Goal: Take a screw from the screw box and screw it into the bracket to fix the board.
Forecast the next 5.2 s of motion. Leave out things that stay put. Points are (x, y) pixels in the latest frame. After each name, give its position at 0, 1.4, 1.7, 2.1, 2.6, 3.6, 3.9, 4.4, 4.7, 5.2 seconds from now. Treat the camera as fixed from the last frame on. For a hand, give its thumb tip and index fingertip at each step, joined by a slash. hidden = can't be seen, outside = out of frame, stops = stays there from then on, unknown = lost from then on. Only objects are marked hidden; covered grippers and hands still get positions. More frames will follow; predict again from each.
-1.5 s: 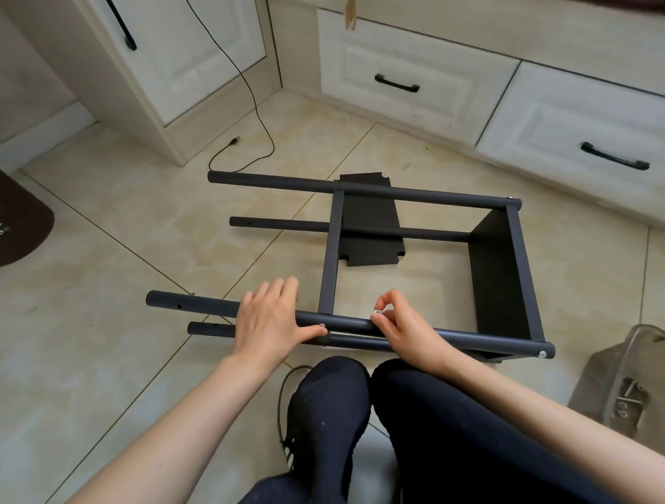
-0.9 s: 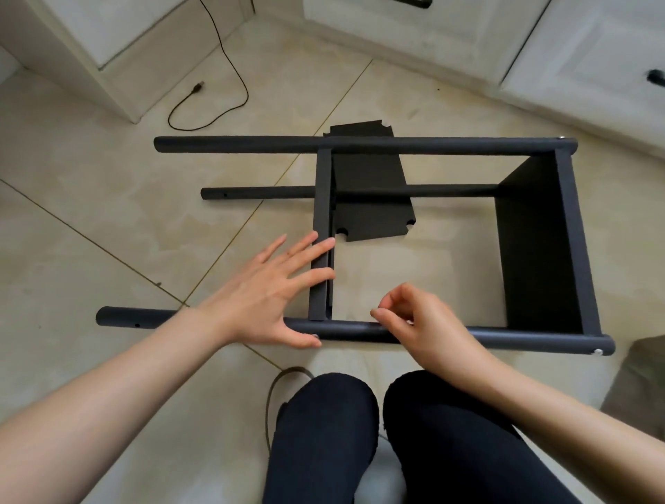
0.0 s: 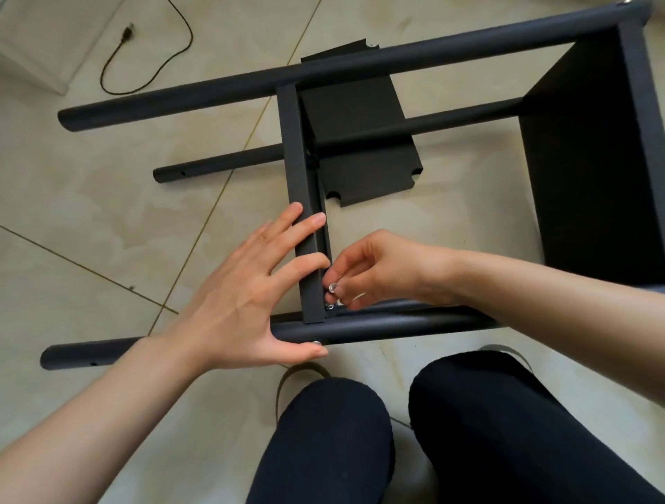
right hand: (337, 293)/(326, 289) (320, 308)/(318, 317) (320, 308)/(320, 316) (319, 306)/(321, 315) (316, 308)/(325, 319) (315, 312)/(329, 317) (318, 306)/(329, 317) (314, 312)/(325, 320) (318, 309)/(331, 319) (315, 310)/(323, 317)

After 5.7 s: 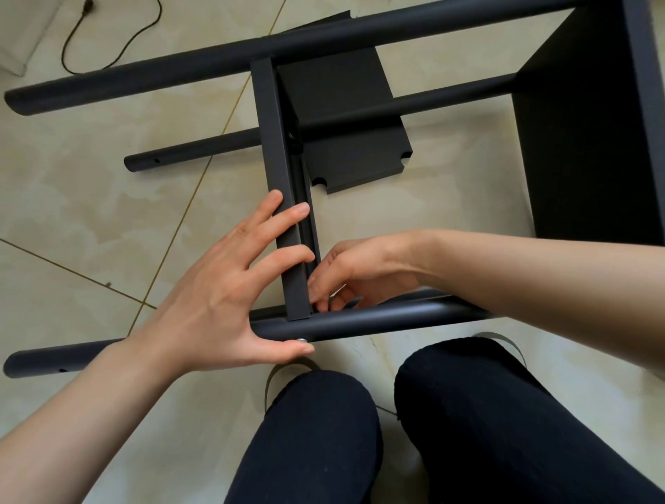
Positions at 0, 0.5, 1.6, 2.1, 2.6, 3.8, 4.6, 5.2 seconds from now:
black metal shelf rack: (286, 188) (286, 188) (286, 188) (289, 202) (288, 200) hidden hidden hidden
left hand: (316, 341)/(313, 257) (317, 340)/(312, 257) (315, 342)/(317, 237) (252, 347)/(244, 326) (237, 326)/(237, 315) unknown
right hand: (306, 304)/(313, 315) (306, 304)/(321, 312) (325, 301)/(323, 310) (362, 325)/(339, 299) (360, 321)/(337, 298) outside unknown

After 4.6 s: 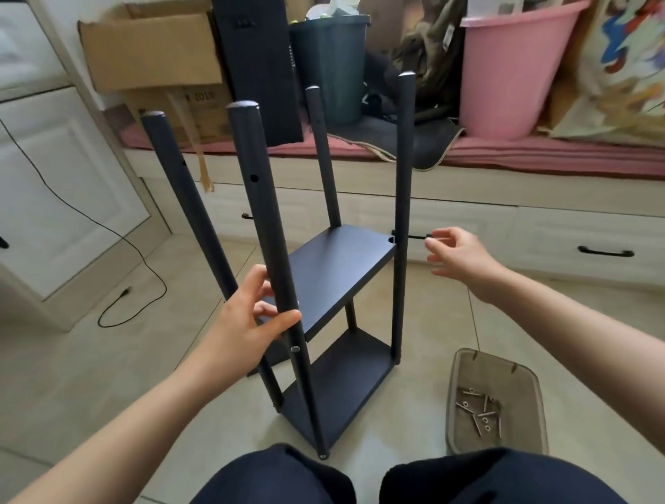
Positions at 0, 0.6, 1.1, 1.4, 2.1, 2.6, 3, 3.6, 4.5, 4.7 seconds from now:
black metal shelf rack: (324, 275) (325, 285) (370, 281) (386, 277) (382, 289) stops
left hand: (298, 310)/(289, 287) (276, 322)/(273, 298) (289, 287)/(286, 261) (298, 269)/(296, 245) (285, 282)/(274, 262) (399, 319)/(411, 287) (402, 333)/(442, 287) (394, 336)/(439, 292) (458, 364)/(446, 297) (469, 350)/(443, 294)
right hand: (426, 239)/(430, 234) (419, 237)/(423, 231) (463, 257)/(469, 253) (480, 273)/(486, 262) (463, 311)/(469, 296) (477, 287)/(485, 276) (484, 298)/(490, 281) (474, 293)/(478, 279) (471, 290)/(477, 277) (470, 285)/(476, 271)

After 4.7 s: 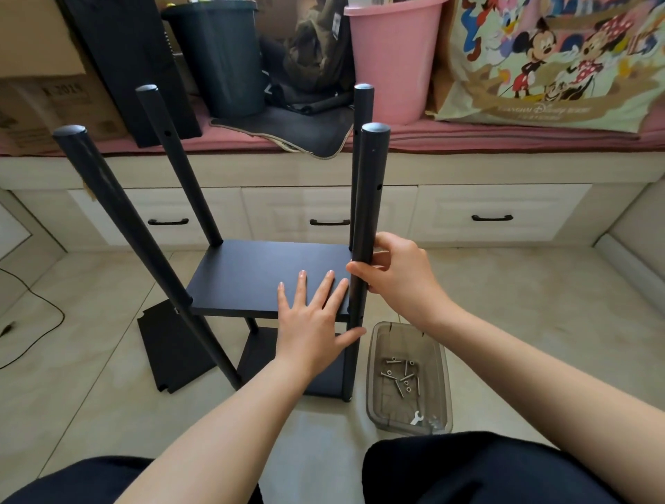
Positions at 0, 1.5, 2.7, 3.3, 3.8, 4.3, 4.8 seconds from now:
long silver screw: hidden hidden (390, 317) (370, 318) stops
left hand: (364, 324)/(342, 276) (358, 313)/(337, 288) (367, 313)/(346, 271) (367, 313)/(346, 270) (369, 314)/(345, 271) (366, 315)/(342, 276) (364, 316)/(341, 276)
right hand: (348, 264)/(354, 250) (388, 376)/(383, 369) (396, 321)/(394, 314) (377, 327)/(375, 319) (375, 319)/(374, 312) (375, 318)/(371, 310) (374, 319)/(368, 311)

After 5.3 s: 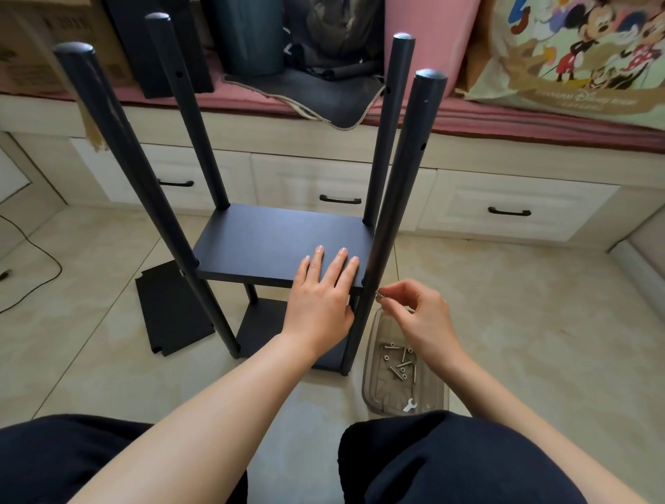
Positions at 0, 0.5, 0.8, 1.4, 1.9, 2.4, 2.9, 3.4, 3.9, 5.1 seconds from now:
left hand: (351, 300)/(351, 255) (344, 299)/(343, 280) (353, 293)/(345, 296) (360, 284)/(364, 286) (359, 283)/(365, 283) (359, 282)/(365, 285) (360, 282)/(368, 286) (359, 284)/(365, 290) (358, 280)/(364, 285) (369, 298)/(354, 268)
right hand: (380, 299)/(378, 295) (379, 299)/(379, 295) (379, 298)/(378, 293) (377, 297)/(378, 291) (379, 296)/(382, 294) (377, 297)/(368, 264) (376, 300)/(368, 270) (372, 301)/(365, 271) (372, 298)/(364, 279) (364, 291)/(351, 270)

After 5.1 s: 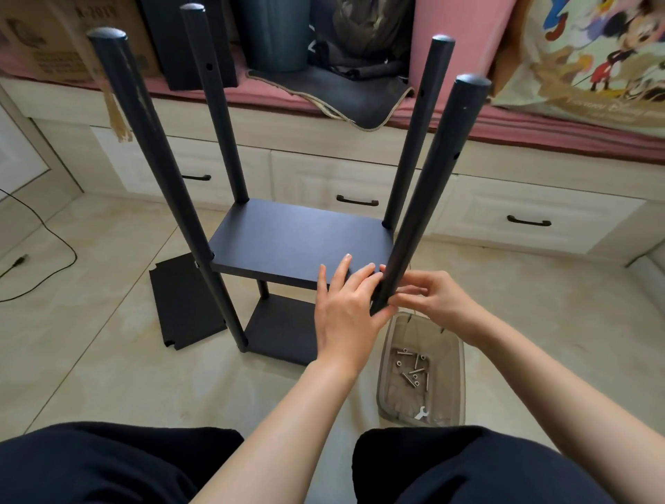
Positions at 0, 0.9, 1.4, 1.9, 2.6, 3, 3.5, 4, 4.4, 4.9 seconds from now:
black metal shelf rack: (303, 245) (301, 245) (305, 245) (314, 246) (322, 246) (321, 245) (320, 248) (309, 246) (292, 240) (209, 234)
small silver nut: hidden hidden hidden hidden hidden (403, 361) (392, 310) hidden hidden hidden
left hand: (395, 305)/(380, 273) (385, 299)/(363, 267) (384, 297)/(367, 269) (381, 295)/(364, 274) (382, 292)/(364, 278) (379, 293)/(364, 279) (384, 298)/(366, 280) (394, 297)/(377, 258) (374, 284)/(358, 257) (271, 260)/(265, 214)
right hand: (389, 297)/(376, 275) (380, 258)/(374, 276) (418, 311)/(410, 314) (414, 367)/(411, 371) (406, 363)/(403, 362) (404, 364)/(404, 359) (395, 308)/(391, 308) (379, 299)/(366, 310) (369, 287)/(361, 299) (300, 264)/(293, 274)

